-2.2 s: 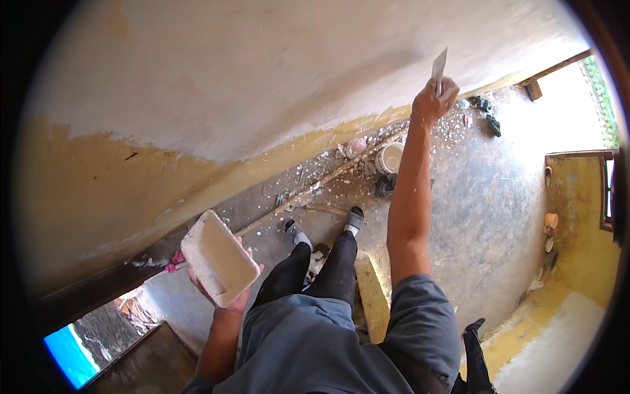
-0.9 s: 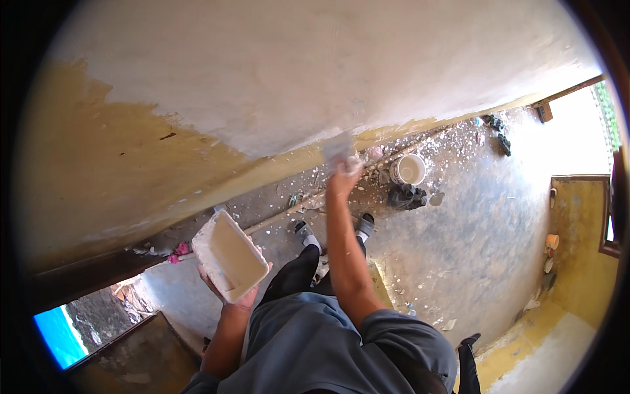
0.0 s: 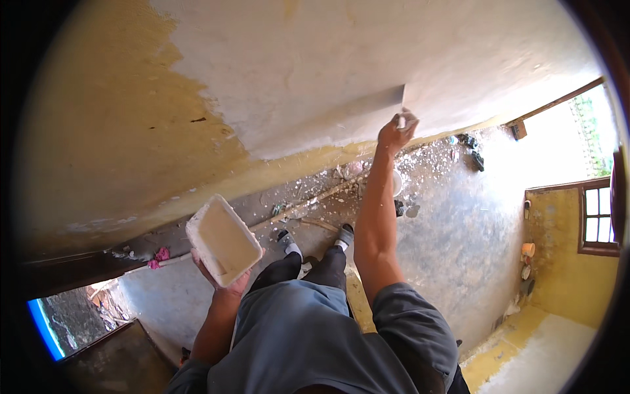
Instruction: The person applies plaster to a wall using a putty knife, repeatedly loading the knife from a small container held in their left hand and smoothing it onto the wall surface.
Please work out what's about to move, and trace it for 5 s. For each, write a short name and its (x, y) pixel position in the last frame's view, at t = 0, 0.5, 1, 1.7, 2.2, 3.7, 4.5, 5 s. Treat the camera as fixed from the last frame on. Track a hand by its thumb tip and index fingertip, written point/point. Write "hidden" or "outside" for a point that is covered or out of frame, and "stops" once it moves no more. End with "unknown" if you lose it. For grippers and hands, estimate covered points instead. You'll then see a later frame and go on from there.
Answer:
white rectangular plaster container: (223, 239) (219, 239) (216, 244) (214, 240) (213, 241) (226, 234) (220, 233) (229, 225)
plaster-covered red putty knife: (403, 103) (336, 159) (334, 137) (447, 11) (350, 111) (391, 138) (377, 127) (408, 130)
left hand: (193, 251)/(218, 222) (187, 252)/(215, 224) (185, 257)/(211, 228) (185, 251)/(211, 220) (184, 251)/(211, 222) (193, 247)/(217, 220) (185, 241)/(212, 217) (192, 233)/(220, 208)
right hand: (395, 115)/(398, 114) (332, 162)/(339, 158) (326, 145)/(333, 141) (435, 17)/(427, 2) (343, 135)/(338, 121) (390, 145)/(393, 137) (369, 140)/(373, 135) (406, 134)/(411, 133)

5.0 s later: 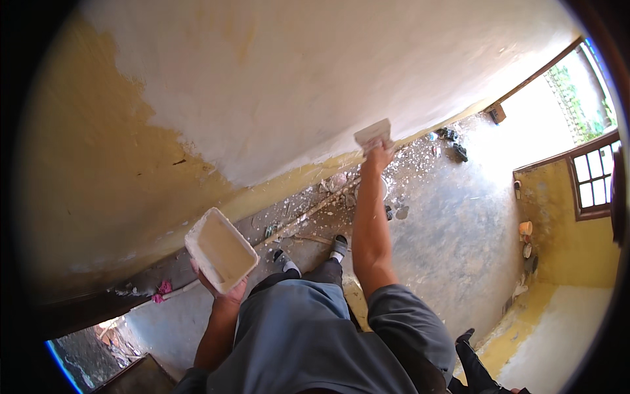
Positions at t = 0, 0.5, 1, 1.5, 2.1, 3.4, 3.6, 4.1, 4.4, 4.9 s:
white rectangular plaster container: (222, 250) (228, 244) (238, 241) (242, 241) (246, 239) (244, 243) (243, 247) (245, 249) (245, 246) (244, 242)
plaster-covered red putty knife: (373, 136) (368, 133) (372, 128) (353, 126) (378, 110) (342, 107) (353, 133) (367, 101) (346, 157) (340, 149)
left hand: (189, 261)/(211, 236) (198, 257)/(218, 226) (207, 261)/(229, 225) (211, 259)/(234, 223) (214, 258)/(237, 221) (214, 260)/(239, 222) stops
right hand: (372, 140)/(376, 138) (363, 139)/(368, 134) (377, 127)/(376, 126) (354, 136)/(363, 116) (384, 111)/(380, 105) (336, 131)/(330, 118) (356, 151)/(345, 140) (361, 121)/(359, 104) (335, 162)/(339, 150) (341, 152)/(344, 146)

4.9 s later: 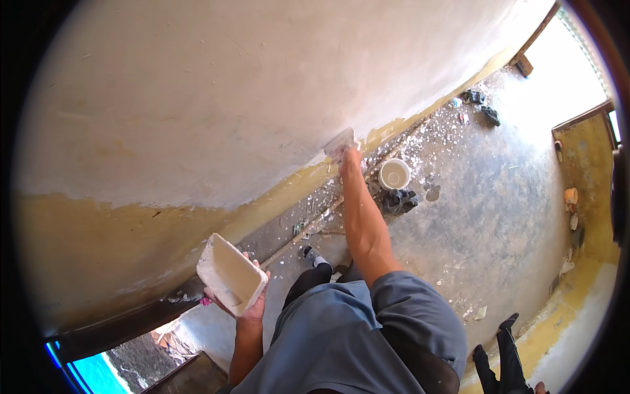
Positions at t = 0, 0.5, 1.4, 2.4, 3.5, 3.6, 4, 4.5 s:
plaster-covered red putty knife: (340, 144) (306, 143) (326, 139) (224, 53) (343, 138) (333, 139) (284, 144) (247, 24)
left hand: (206, 293)/(226, 257) (207, 293)/(227, 258) (208, 297)/(226, 261) (212, 293)/(229, 259) (210, 296)/(227, 266) (206, 296)/(224, 265) (204, 295)/(216, 268) (201, 289)/(212, 263)
right hand: (341, 147)/(344, 140) (313, 153)/(319, 140) (328, 139)/(332, 134) (246, 95)/(214, 88) (346, 145)/(349, 137) (334, 144)/(339, 135) (287, 140)/(296, 129) (284, 23)/(272, 37)

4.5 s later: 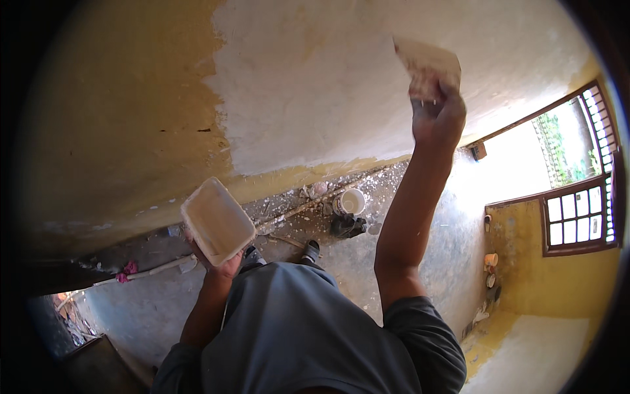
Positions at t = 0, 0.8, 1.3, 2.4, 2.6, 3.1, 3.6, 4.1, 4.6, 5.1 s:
plaster-covered red putty knife: (428, 65) (323, 147) (346, 90) (307, 152) (307, 138) (344, 50) (359, 32) (439, 35) (333, 9) (291, 29)
right hand: (444, 81)/(434, 79) (328, 147)/(329, 144) (367, 78)/(358, 83) (304, 153)/(307, 152) (308, 136)/(313, 134) (363, 35)/(349, 43) (341, 66)/(348, 40) (436, 45)/(444, 36) (329, 41)/(335, 21) (298, 55)/(310, 34)

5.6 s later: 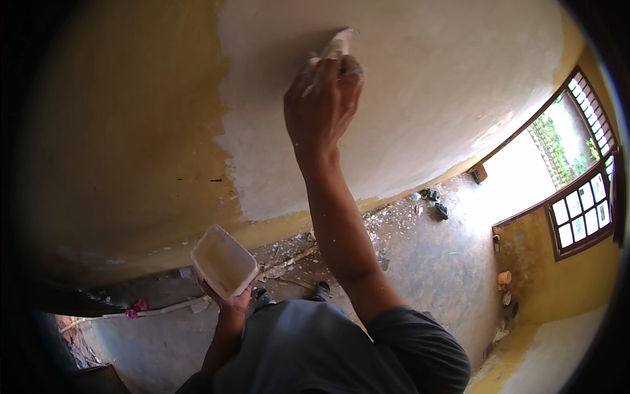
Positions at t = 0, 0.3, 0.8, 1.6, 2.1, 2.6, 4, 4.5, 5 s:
white rectangular plaster container: (223, 262) (223, 265) (224, 264) (218, 275) (218, 280) (191, 281) stops
plaster-covered red putty knife: (334, 48) (317, 109) (316, 72) (296, 199) (308, 222) (252, 225) (308, 210) (262, 220) (336, 186)
left hand: (196, 272)/(216, 247) (196, 276)/(212, 251) (197, 275)/(215, 251) (192, 283)/(212, 261) (193, 287)/(214, 266) (166, 287)/(189, 263) (168, 286)/(193, 267) (168, 283)/(197, 263) (171, 288)/(196, 266)
right hand: (311, 67)/(336, 50) (324, 131)/(308, 117) (310, 109)/(298, 93) (290, 216)/(284, 205) (305, 226)/(307, 220) (253, 232)/(258, 219) (304, 212)/(309, 210) (274, 221)/(278, 216) (330, 194)/(334, 190)

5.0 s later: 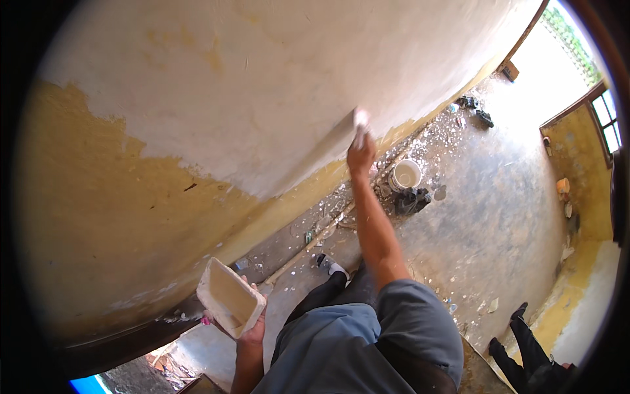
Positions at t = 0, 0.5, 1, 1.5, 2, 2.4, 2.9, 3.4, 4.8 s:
white rectangular plaster container: (230, 297) (235, 293) (231, 293) (232, 290) (233, 282) (234, 280) stops
plaster-covered red putty knife: (360, 123) (353, 123) (383, 142) (432, 41) (399, 10) (440, 16) outside outside hidden
left hand: (206, 314)/(226, 279) (208, 311)/(230, 275) (204, 308)/(226, 273) (204, 308)/(224, 271) (205, 298)/(226, 264) (206, 295)/(227, 261) (206, 293)/(227, 261) (206, 291)/(226, 259) (206, 295)/(221, 265)
right hand: (357, 134)/(360, 128) (353, 120)/(359, 116) (389, 141)/(390, 141) (449, 47)/(447, 47) (397, 37)/(393, 25) (451, 38)/(451, 26) outside (222, 14)/outside unknown

